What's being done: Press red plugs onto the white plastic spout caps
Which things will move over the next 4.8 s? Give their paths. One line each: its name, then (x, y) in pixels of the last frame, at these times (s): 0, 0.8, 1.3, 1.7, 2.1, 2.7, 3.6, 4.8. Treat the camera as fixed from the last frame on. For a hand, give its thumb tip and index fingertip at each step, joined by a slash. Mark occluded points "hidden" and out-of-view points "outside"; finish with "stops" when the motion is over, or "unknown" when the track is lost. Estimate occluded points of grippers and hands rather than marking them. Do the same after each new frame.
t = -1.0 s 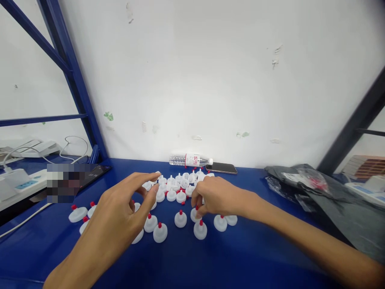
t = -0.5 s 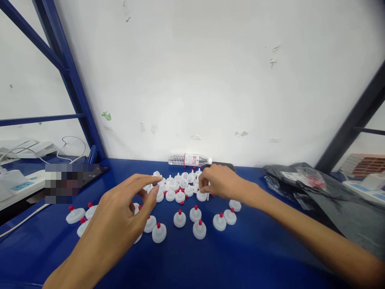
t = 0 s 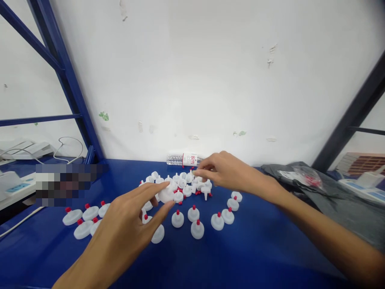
white plastic spout cap: (167, 194) (167, 194) (168, 195) (168, 192) (189, 192) (204, 210) stops
white plastic spout cap: (206, 191) (206, 191) (206, 191) (206, 191) (206, 191) (197, 194) (180, 199) (170, 199)
small red plug: hidden hidden (173, 183) (176, 182) (191, 183) (204, 202) hidden (205, 202)
left hand: (174, 202)/(173, 183) (171, 201)/(170, 184) (173, 201)/(169, 178) (172, 200)/(168, 175) (168, 196)/(165, 174) (161, 191)/(162, 179) (179, 207)/(183, 185) (172, 205)/(174, 189)
right hand: (197, 178)/(202, 185) (214, 187)/(212, 188) (175, 185)/(173, 185) (172, 191)/(173, 187) (190, 189)/(190, 187) (205, 211)/(207, 206) (189, 206)/(189, 201) (207, 184)/(201, 184)

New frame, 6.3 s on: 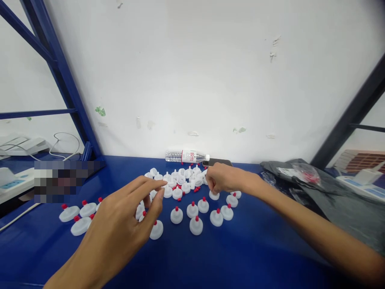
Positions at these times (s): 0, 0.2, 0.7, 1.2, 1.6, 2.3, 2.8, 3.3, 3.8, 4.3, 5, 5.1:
white plastic spout cap: hidden hidden (209, 181) (178, 198) (168, 189) (169, 189) (171, 191) (173, 197) (172, 198) (218, 172) (225, 183) (225, 183)
small red plug: hidden hidden hidden hidden (215, 174) (206, 173) (195, 172) (181, 188) hidden hidden (226, 177) (226, 177)
left hand: (165, 194)/(167, 185) (164, 195)/(166, 190) (165, 195)/(169, 193) (182, 206)/(182, 183) (173, 200)/(173, 180) (174, 197)/(173, 179) (173, 198)/(175, 180) (173, 204)/(182, 187) (174, 203)/(175, 177) (160, 190)/(161, 174) (159, 196)/(165, 190) (159, 196)/(165, 192)
right hand: (218, 194)/(218, 194) (213, 197)/(215, 191) (212, 175)/(212, 176) (180, 186)/(182, 188) (209, 156)/(212, 160) (212, 176)/(212, 173) (198, 177)/(194, 170) (180, 194)/(180, 191) (180, 197)/(175, 196) (220, 171)/(218, 173) (212, 164)/(211, 165) (208, 165)/(205, 164)

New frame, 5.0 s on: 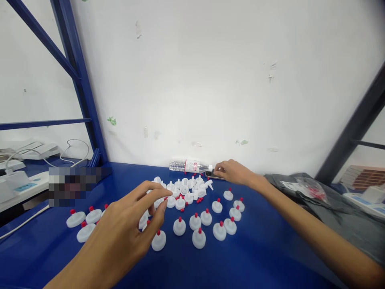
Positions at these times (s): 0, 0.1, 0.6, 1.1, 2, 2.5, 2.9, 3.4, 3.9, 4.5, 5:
white plastic spout cap: (209, 185) (209, 185) (213, 176) (181, 206) (161, 196) (168, 202) (169, 206) (173, 208) (173, 211) (218, 175) (224, 187)
small red plug: hidden hidden hidden hidden hidden hidden hidden (182, 192) (175, 203) hidden hidden
left hand: (166, 204)/(171, 199) (166, 204)/(171, 200) (169, 205)/(176, 202) (185, 211)/(185, 182) (171, 200)/(171, 182) (175, 203)/(176, 190) (178, 210)/(177, 194) (184, 215)/(178, 198) (179, 215)/(177, 180) (174, 202)/(178, 198) (172, 203)/(177, 200)
right hand: (215, 175)/(214, 176) (211, 175)/(208, 174) (211, 175)/(214, 179) (190, 200)/(187, 204) (210, 180)/(208, 178) (213, 185)/(212, 183) (213, 183)/(214, 182) (182, 200)/(177, 195) (173, 207)/(170, 207) (217, 172)/(216, 172) (218, 183)/(218, 178)

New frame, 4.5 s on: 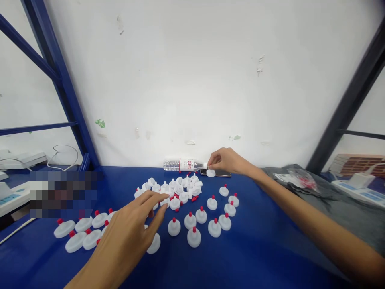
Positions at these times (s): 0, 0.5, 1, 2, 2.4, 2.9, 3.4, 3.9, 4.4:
white plastic spout cap: (211, 173) (218, 184) stops
white plastic spout cap: hidden hidden hidden (153, 201) (161, 202) (161, 202) (163, 204) (165, 205) (168, 209)
left hand: (166, 204)/(170, 199) (164, 205)/(170, 201) (160, 203)/(166, 199) (159, 201)/(160, 194) (164, 207)/(160, 194) (163, 208)/(161, 194) (165, 209)/(165, 196) (167, 211)/(167, 199) (170, 213)/(172, 197)
right hand: (211, 169)/(209, 169) (212, 180)/(212, 176) unknown

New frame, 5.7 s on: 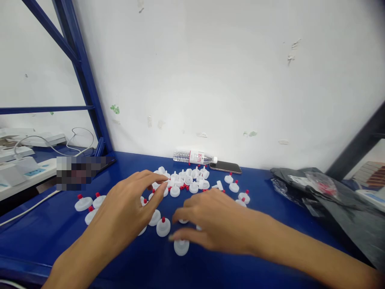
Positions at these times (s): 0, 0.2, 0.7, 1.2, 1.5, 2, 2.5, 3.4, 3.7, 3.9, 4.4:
white plastic spout cap: hidden hidden (203, 179) (176, 184) (170, 182) (158, 173) (164, 185) (174, 187) (177, 188) (184, 189) (185, 203)
small red plug: hidden hidden hidden hidden hidden hidden hidden (184, 178) (184, 178) (185, 181) (185, 197)
left hand: (166, 185)/(168, 182) (164, 183)/(164, 180) (164, 173)/(164, 171) (185, 185)/(185, 178) (176, 183)/(183, 178) (171, 176)/(156, 191) (178, 185)/(171, 177) (183, 193)/(180, 179) (187, 192)/(181, 175) (173, 175)/(165, 164) (162, 179)/(165, 177)
right hand: (174, 237)/(183, 226) (195, 182)/(197, 183) (199, 183)/(201, 178) (184, 185)/(178, 185) (186, 178)/(182, 185) (190, 204)/(182, 206) (191, 206)/(187, 211) (183, 183)/(178, 179) (182, 182)/(179, 177) (185, 186)/(183, 185) (182, 193)/(180, 193)

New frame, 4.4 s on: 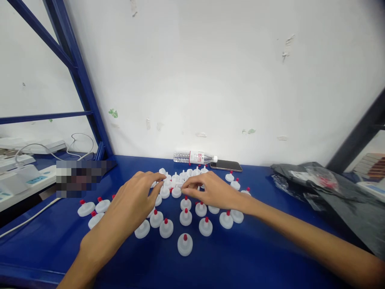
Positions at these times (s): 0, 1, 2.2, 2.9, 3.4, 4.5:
white plastic spout cap: hidden (182, 180) (165, 178) (171, 181) (174, 186) (182, 184)
left hand: (162, 180)/(165, 179) (174, 186)/(181, 185) (170, 173)/(172, 169) (177, 178)/(174, 171) (183, 186)/(179, 182) (192, 186)/(185, 170)
right hand: (184, 193)/(181, 194) (186, 191)/(179, 179) (210, 189)/(205, 187) (214, 187)/(212, 184) (210, 187)/(212, 189) (188, 180)/(185, 178)

